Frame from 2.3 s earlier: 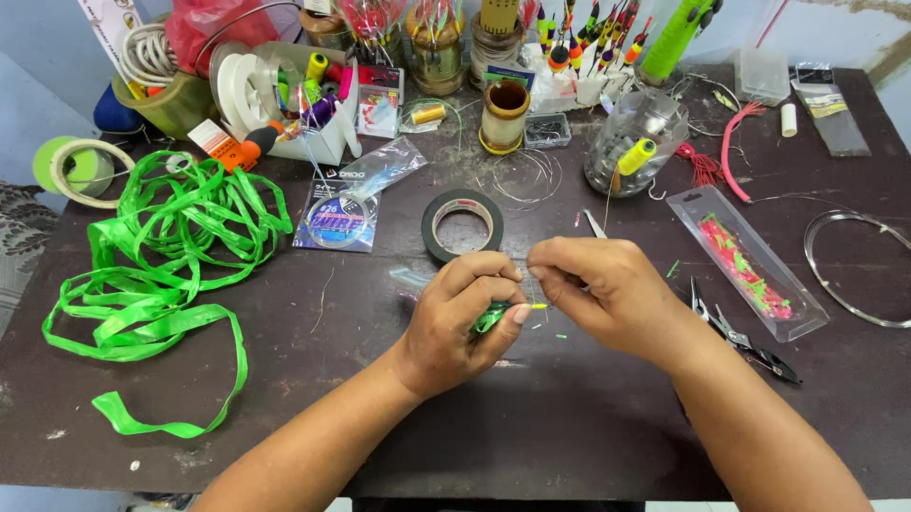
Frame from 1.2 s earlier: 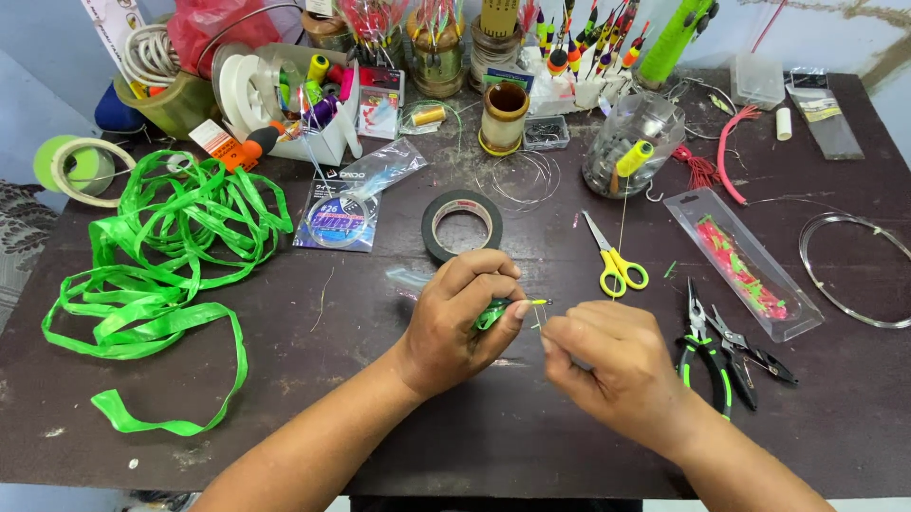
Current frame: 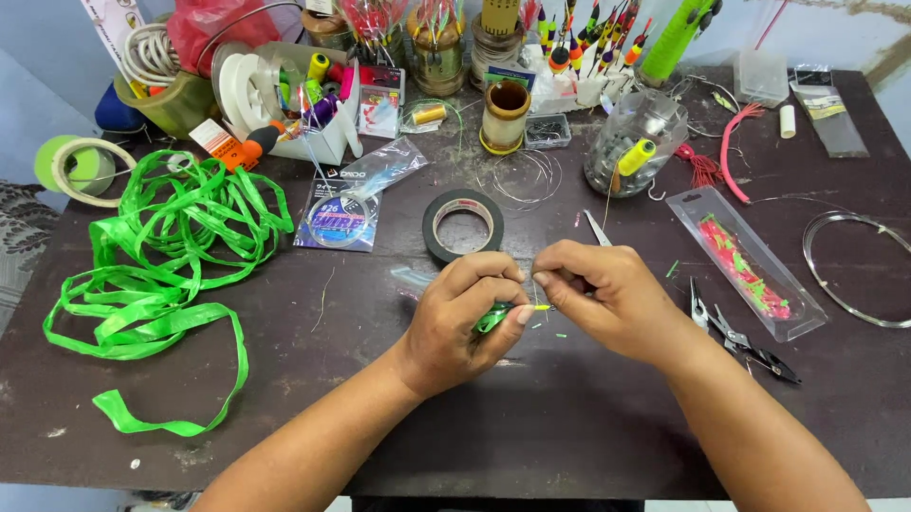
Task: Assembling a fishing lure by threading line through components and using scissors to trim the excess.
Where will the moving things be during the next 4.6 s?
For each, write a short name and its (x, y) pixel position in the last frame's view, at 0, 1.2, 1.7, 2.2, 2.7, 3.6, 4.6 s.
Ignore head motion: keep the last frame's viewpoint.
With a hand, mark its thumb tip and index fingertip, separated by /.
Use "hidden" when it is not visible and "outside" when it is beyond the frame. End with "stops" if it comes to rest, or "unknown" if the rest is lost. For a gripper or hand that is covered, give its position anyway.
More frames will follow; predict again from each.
thin yellow thread: (606, 219) (630, 237) (616, 222) (605, 213) (598, 242) (625, 232) (609, 211)
right hand: (542, 275)/(526, 277) (555, 324)/(555, 326) (552, 278)/(529, 276) (537, 259)/(521, 263) (541, 316)/(523, 315) (560, 311)/(536, 303) (536, 254)/(521, 257)

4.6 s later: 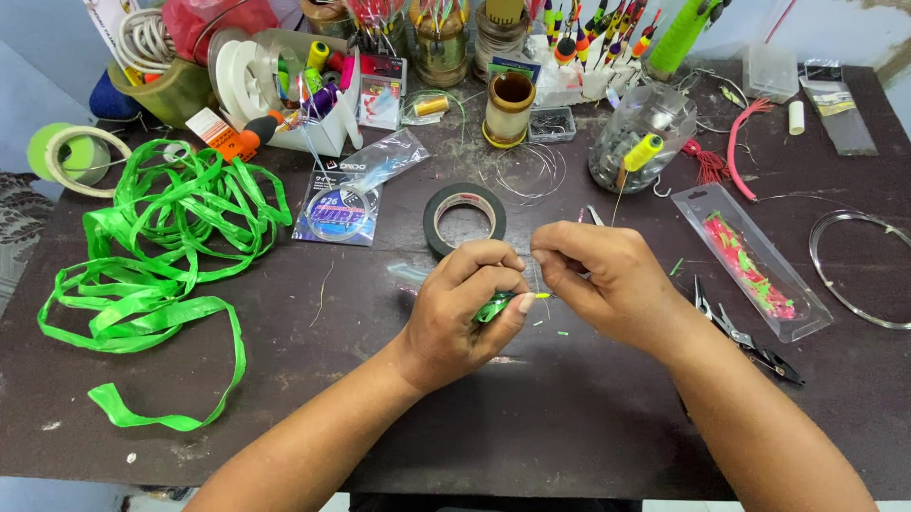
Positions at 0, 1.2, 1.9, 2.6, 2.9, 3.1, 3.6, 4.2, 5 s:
thin yellow thread: (616, 208) (637, 237) (617, 213) (609, 215) (618, 238) (629, 241) (634, 227) (620, 207) (620, 235)
right hand: (540, 251)/(524, 254) (564, 326)/(573, 336) (551, 266)/(531, 264) (542, 270)/(524, 270) (549, 328)/(545, 334) (552, 335)/(558, 347) (568, 300)/(543, 301) (557, 261)/(539, 262) (557, 321)/(547, 320)

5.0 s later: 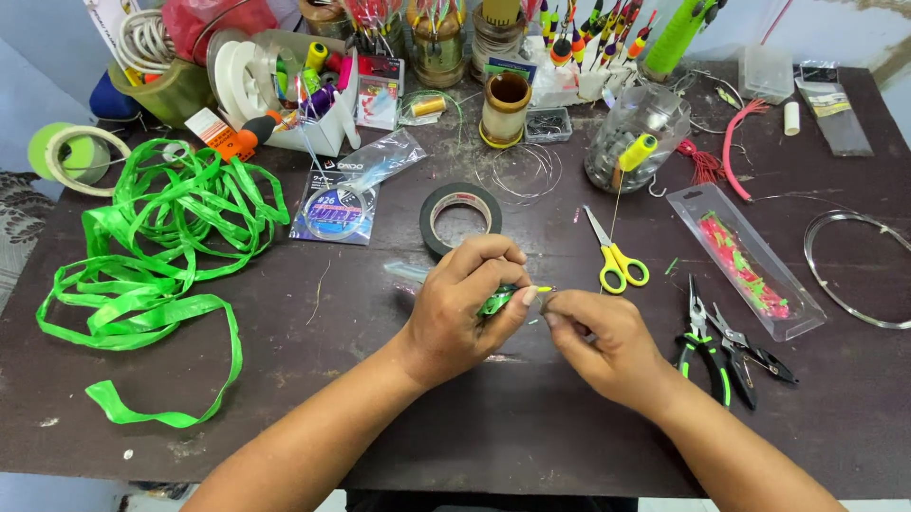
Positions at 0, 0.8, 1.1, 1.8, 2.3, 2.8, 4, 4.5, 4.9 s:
thin yellow thread: (612, 233) (635, 232) (624, 219) (617, 211) (602, 219) (617, 237) (618, 214) (613, 210) (600, 217)
right hand: (550, 318)/(540, 317) (569, 309)/(564, 316) (562, 276)/(549, 277) (549, 252)/(537, 250) (533, 279)/(522, 286) (536, 321)/(534, 324) (548, 266)/(537, 268) (548, 268)/(537, 274) (532, 285)/(525, 294)

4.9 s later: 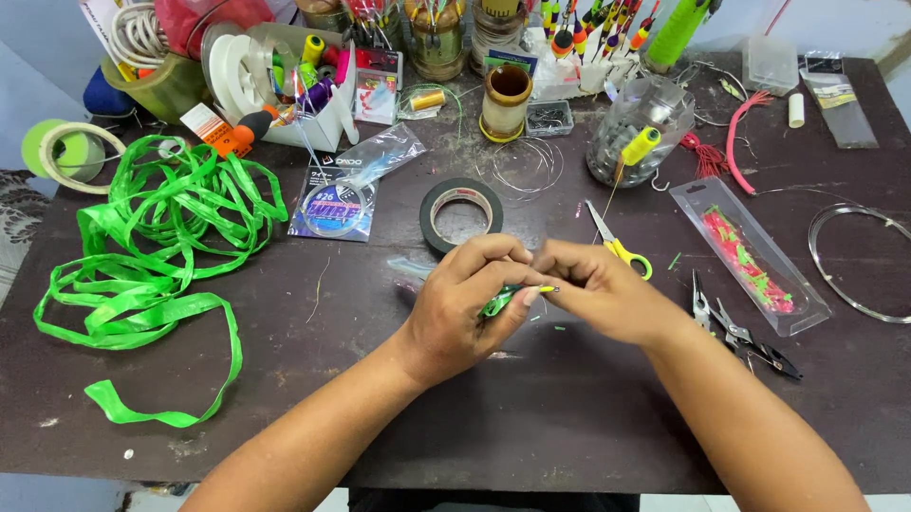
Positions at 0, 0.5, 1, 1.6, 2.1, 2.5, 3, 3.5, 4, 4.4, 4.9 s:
green fishing lure with yellow tip: (501, 299) (501, 291) (499, 291) (482, 277) (458, 252) (457, 252) (456, 252) (457, 254) (459, 252) (462, 255) (468, 259)
thin yellow thread: (604, 213) (623, 234) (633, 229) (609, 191) (595, 222) (596, 226) (598, 221) (606, 203) (502, 216) (599, 211) (619, 207)
left hand: (534, 287)/(538, 279) (531, 278)/(532, 275) (529, 278)/(523, 273) (512, 264)/(514, 264) (485, 234)/(489, 233) (482, 233)/(496, 231) (483, 233)/(492, 232) (487, 236)/(491, 236) (487, 235)/(491, 238) (490, 237)/(494, 239) (495, 243)/(499, 242)
right hand: (534, 282)/(527, 291) (535, 328)/(546, 342) (547, 320)/(554, 327) (537, 230)/(530, 235) (507, 294)/(524, 302) (499, 302)/(517, 315) (502, 302)/(504, 308) (501, 279)/(494, 278) (509, 191)/(497, 196) (523, 294)/(509, 289) (524, 283)/(519, 283)

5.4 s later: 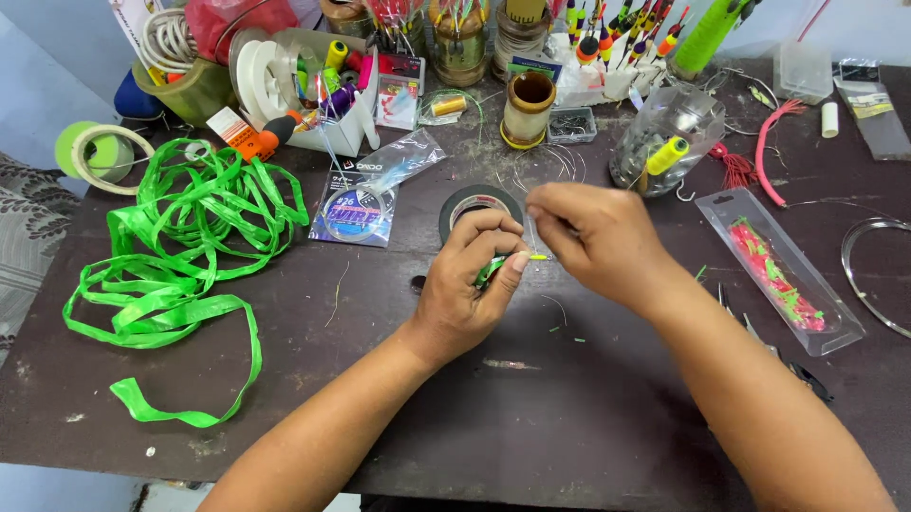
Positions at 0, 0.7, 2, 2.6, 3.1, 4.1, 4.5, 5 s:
thin yellow thread: (532, 236) (652, 229) (660, 225) (631, 199) (660, 230) (647, 230) (670, 218) (540, 221)
right hand: (536, 210)/(526, 215) (551, 327)/(547, 325) (564, 327)/(561, 318) (544, 252)/(551, 252) (565, 330)/(573, 340) (557, 335)/(566, 347) (576, 306)/(573, 310) (547, 187)/(552, 200)

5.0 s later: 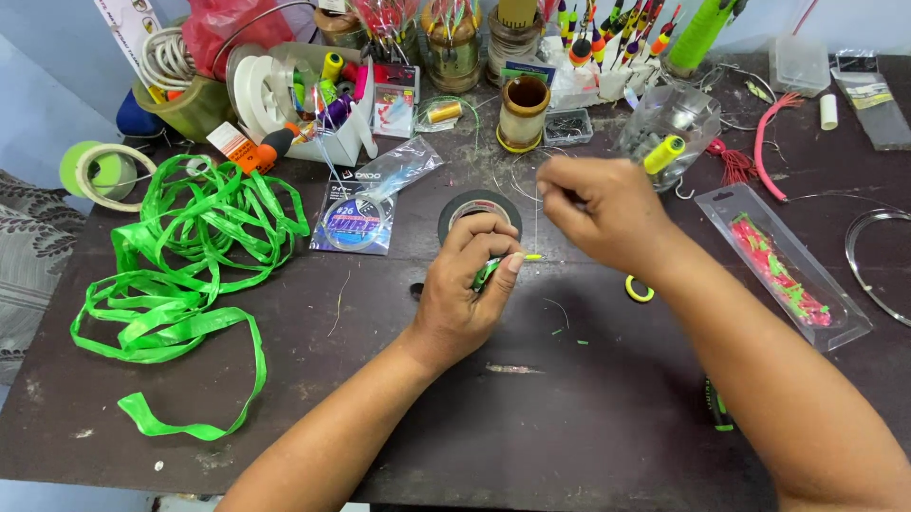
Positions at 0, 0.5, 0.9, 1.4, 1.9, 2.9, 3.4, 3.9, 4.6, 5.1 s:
thin yellow thread: (537, 225) (643, 227) (659, 223) (549, 225) (621, 224) (536, 229) (629, 232) (641, 205) (617, 215) (638, 223)
left hand: (516, 256)/(522, 253) (521, 257)/(524, 249) (526, 262)/(523, 247) (513, 255)/(525, 250) (514, 255)/(523, 251) (515, 257)/(522, 252) (504, 258)/(512, 247) (506, 255)/(520, 248) (501, 251)/(518, 244) (498, 248)/(520, 241)
right hand: (543, 190)/(547, 203) (558, 335)/(568, 346) (572, 311)/(569, 320) (560, 191)/(551, 200) (541, 298)/(542, 305) (540, 200)/(535, 212) (539, 314)/(555, 332) (542, 263)/(534, 268) (530, 276)/(533, 286) (541, 300)/(538, 305)

